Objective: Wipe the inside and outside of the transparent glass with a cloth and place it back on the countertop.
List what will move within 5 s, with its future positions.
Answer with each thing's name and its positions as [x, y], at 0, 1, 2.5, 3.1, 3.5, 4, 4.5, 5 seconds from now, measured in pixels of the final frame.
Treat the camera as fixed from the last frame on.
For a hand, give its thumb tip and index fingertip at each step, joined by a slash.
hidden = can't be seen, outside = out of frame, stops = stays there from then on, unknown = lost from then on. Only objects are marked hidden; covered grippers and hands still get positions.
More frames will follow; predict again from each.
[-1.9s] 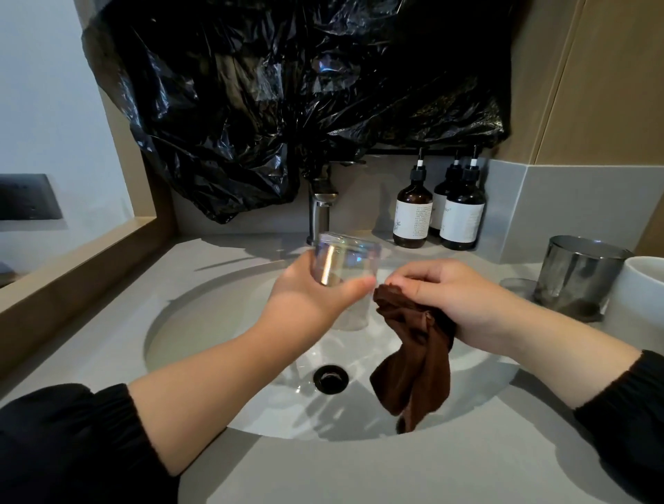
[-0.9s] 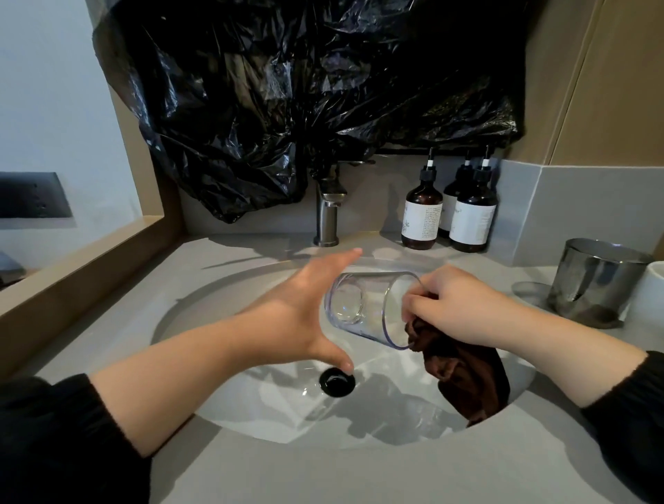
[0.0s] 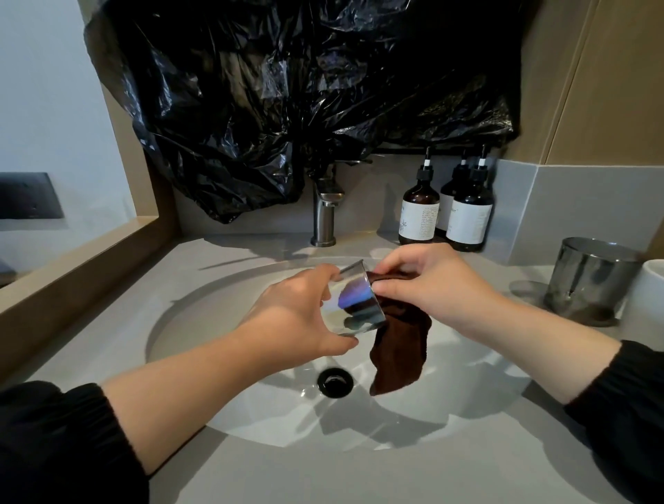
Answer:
clear iridescent glass: [351, 299] [357, 317] [357, 305] [344, 302] [348, 307] [355, 323] [349, 350] [346, 349]
brown cloth: [399, 338] [424, 374] [437, 371] [458, 362] [420, 375] [393, 287] [374, 296] [406, 363]
left hand: [361, 337]/[345, 265] [361, 353]/[362, 282] [334, 336]/[347, 267] [338, 331]/[344, 256] [351, 337]/[355, 265] [363, 366]/[363, 297] [344, 392]/[364, 349] [343, 381]/[363, 350]
right hand: [369, 283]/[368, 276] [371, 336]/[343, 304] [386, 322]/[344, 301] [408, 331]/[374, 309] [371, 323]/[357, 314] [409, 318]/[365, 330] [381, 324]/[371, 341] [382, 315]/[364, 317]

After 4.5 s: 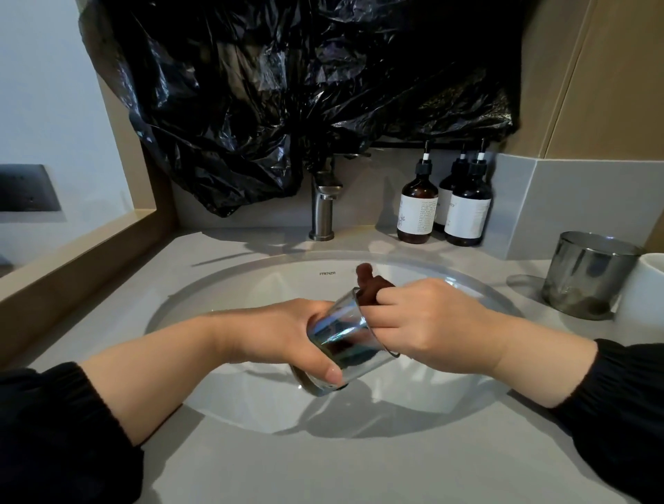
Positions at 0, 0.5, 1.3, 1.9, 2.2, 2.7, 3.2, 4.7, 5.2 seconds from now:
clear iridescent glass: [345, 341] [343, 340] [348, 316] [342, 302] [349, 309] [351, 306] [351, 308] [451, 243] [600, 253]
brown cloth: [371, 288] [402, 354] [405, 360] [411, 353] [405, 351] [399, 345] [433, 377] [592, 356] outside
left hand: [340, 383]/[361, 340] [339, 371]/[359, 342] [356, 357]/[357, 296] [350, 343]/[346, 259] [347, 336]/[357, 259] [349, 334]/[356, 258] [336, 325]/[358, 258] [489, 270]/[434, 236] [659, 288]/[562, 234]
right hand: [378, 316]/[368, 332] [379, 307]/[361, 309] [386, 322]/[357, 321] [402, 311]/[360, 313] [415, 326]/[355, 321] [405, 331]/[348, 325] [398, 341]/[361, 318] [587, 263]/[539, 224] outside

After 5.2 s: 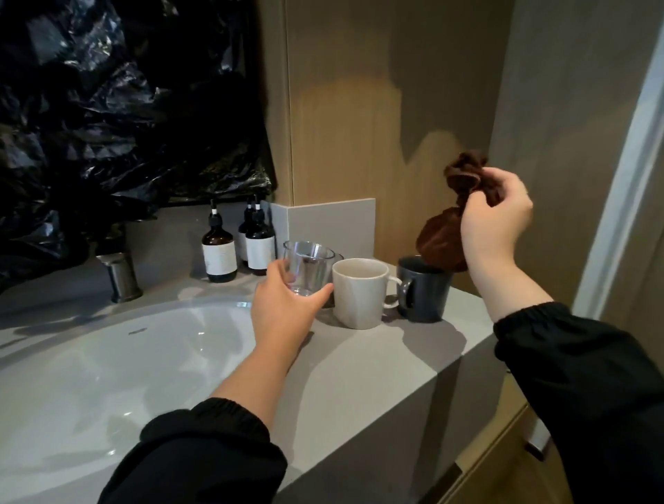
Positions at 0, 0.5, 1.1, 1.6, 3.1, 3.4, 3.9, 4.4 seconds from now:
clear iridescent glass: [306, 268] [303, 274] [264, 254] [276, 257] [276, 269] stops
brown cloth: [451, 220] [464, 299] hidden hidden hidden hidden [454, 294] [454, 294]
smoky grey tumbler: [335, 266] [335, 266] [335, 266] [321, 283] [310, 268] stops
left hand: [331, 282]/[289, 260] [326, 286]/[287, 266] [289, 259]/[244, 253] [296, 264]/[264, 258] [284, 268]/[258, 252] [285, 267]/[257, 251] [290, 279]/[255, 248] [284, 282]/[255, 253]
right hand: [483, 193]/[479, 169] [459, 254]/[455, 253] [336, 230]/[338, 229] [307, 277]/[315, 257] [304, 258]/[312, 237] [305, 259]/[313, 239] [344, 288]/[328, 258] [339, 276]/[343, 255]

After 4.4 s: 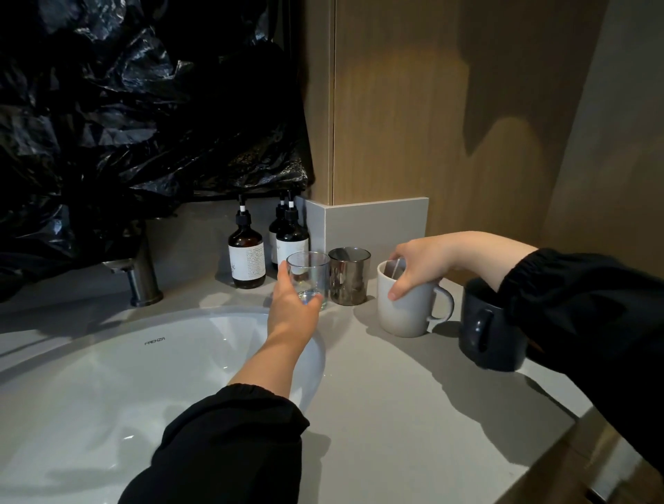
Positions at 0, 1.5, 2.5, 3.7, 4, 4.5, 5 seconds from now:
clear iridescent glass: [308, 279] [309, 276] [334, 272] [334, 272] [334, 272] [334, 272] [315, 277]
smoky grey tumbler: [349, 275] [349, 275] [349, 275] [334, 265] [333, 265] [355, 276] [347, 274]
white mug: [406, 301] [388, 269] [404, 255] stops
dark grey mug: [493, 330] [493, 330] [505, 330] [438, 259] [429, 255] stops
left hand: [318, 295]/[287, 259] [317, 288]/[289, 266] [343, 298]/[348, 276] [382, 263]/[384, 259] [382, 261]/[386, 254] [354, 248]/[351, 229] [322, 269]/[287, 246]
right hand: [387, 296]/[391, 268] [371, 255]/[387, 234] [452, 286]/[479, 282] [427, 251]/[432, 227] [422, 246]/[427, 222] [413, 222]/[416, 207] [342, 275]/[357, 247]

